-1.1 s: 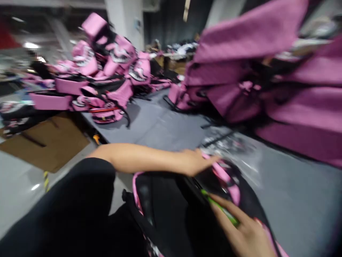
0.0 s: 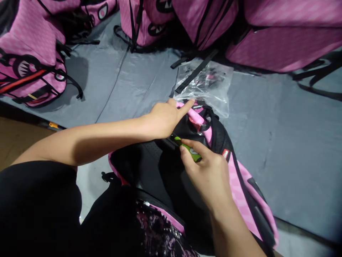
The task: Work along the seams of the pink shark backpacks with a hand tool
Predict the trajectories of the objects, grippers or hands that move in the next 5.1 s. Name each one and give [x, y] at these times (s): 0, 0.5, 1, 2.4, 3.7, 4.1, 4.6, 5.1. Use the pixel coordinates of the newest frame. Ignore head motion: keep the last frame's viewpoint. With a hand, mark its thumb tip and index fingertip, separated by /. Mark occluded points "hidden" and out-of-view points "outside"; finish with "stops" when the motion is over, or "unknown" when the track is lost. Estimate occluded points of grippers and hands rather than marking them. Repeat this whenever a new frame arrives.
green marker pen: [188, 149] [185, 147] [186, 145] [186, 148] [289, 90] hidden hidden hidden
pink shark backpack with black back: [184, 182] [185, 179] [186, 177] [180, 177] [198, 165] [197, 153] [195, 149] [178, 160]
left hand: [167, 124]/[192, 99] [167, 127]/[193, 98] [168, 126]/[193, 98] [167, 122]/[191, 100] [149, 125]/[167, 108] [148, 123]/[166, 106] [149, 119]/[171, 102] [157, 122]/[176, 96]
right hand: [181, 146]/[177, 140] [181, 145]/[176, 139] [183, 144]/[179, 139] [183, 145]/[178, 138] [296, 87]/[288, 82] [200, 106]/[196, 105] [193, 106]/[193, 104] [221, 91]/[213, 94]

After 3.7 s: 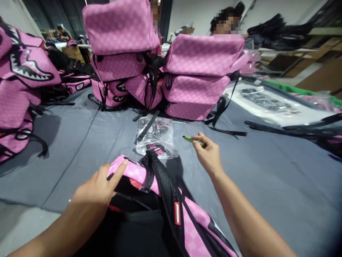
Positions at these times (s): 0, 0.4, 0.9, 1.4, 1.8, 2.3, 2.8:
pink shark backpack with black back: [155, 218] [156, 202] [153, 198] [139, 216] outside outside [132, 246]
small black and pink tag: hidden hidden hidden [161, 145] [148, 189] [144, 183] hidden
left hand: [110, 182]/[124, 163] [110, 178]/[126, 159] [112, 173]/[129, 155] [119, 176]/[130, 151] [147, 187]/[144, 174] [108, 192]/[98, 164] [107, 197]/[104, 175]
right hand: [195, 140]/[193, 137] [157, 150]/[155, 149] [153, 149]/[153, 148] [165, 141]/[161, 142] [166, 196]/[152, 190] [150, 182]/[145, 179] [134, 188]/[131, 193]

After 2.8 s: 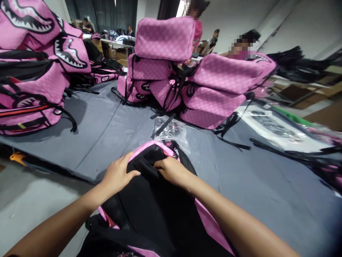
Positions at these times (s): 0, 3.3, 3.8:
left hand: [137, 171]/[134, 154] [276, 198]/[273, 188] [328, 167]/[305, 153]
right hand: [159, 168]/[155, 172] outside [316, 225]/[307, 223]

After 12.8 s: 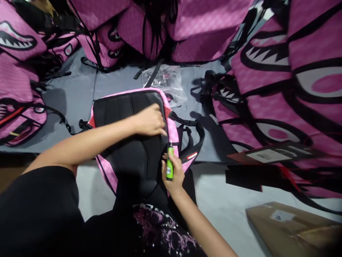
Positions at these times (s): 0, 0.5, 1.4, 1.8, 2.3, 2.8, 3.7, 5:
green marker pen: [170, 163] [192, 148] [193, 147] [193, 145] [193, 144] [194, 144] [322, 226] [217, 167]
pink shark backpack with black back: [133, 143] [134, 138] [136, 128] [137, 128] [136, 128] [137, 130] [164, 195] [182, 167]
left hand: [167, 131]/[156, 124] [165, 145]/[160, 137] [168, 140]/[164, 143] [168, 139]/[165, 142] [167, 139]/[165, 141] [166, 138]/[164, 139] [203, 195]/[186, 172] [181, 139]/[207, 114]
right hand: [165, 165]/[169, 158] [182, 143]/[185, 139] [177, 140]/[179, 142] [177, 138]/[178, 141] [176, 138]/[178, 141] [176, 138]/[176, 140] [239, 193]/[257, 176] [202, 163]/[212, 148]

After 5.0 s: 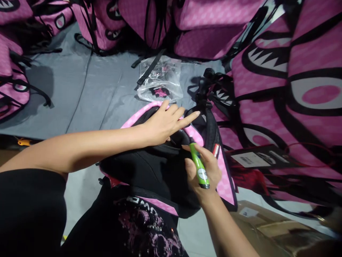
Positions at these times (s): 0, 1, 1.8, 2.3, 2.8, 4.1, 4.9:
green marker pen: [199, 166] [188, 128] [186, 145] [184, 146] [181, 144] [183, 146] [165, 153]
pink shark backpack with black back: [166, 163] [165, 164] [160, 159] [158, 159] [156, 158] [158, 159] [169, 169]
left hand: [170, 135]/[198, 112] [166, 131]/[187, 108] [169, 126]/[183, 110] [169, 126]/[181, 112] [168, 126]/[181, 112] [168, 124]/[180, 113] [142, 137]/[168, 103]
right hand: [186, 160]/[197, 147] [179, 134]/[187, 117] [177, 145]/[174, 140] [175, 145]/[171, 140] [176, 146]/[169, 140] [178, 145]/[170, 139] [161, 153]/[153, 147]

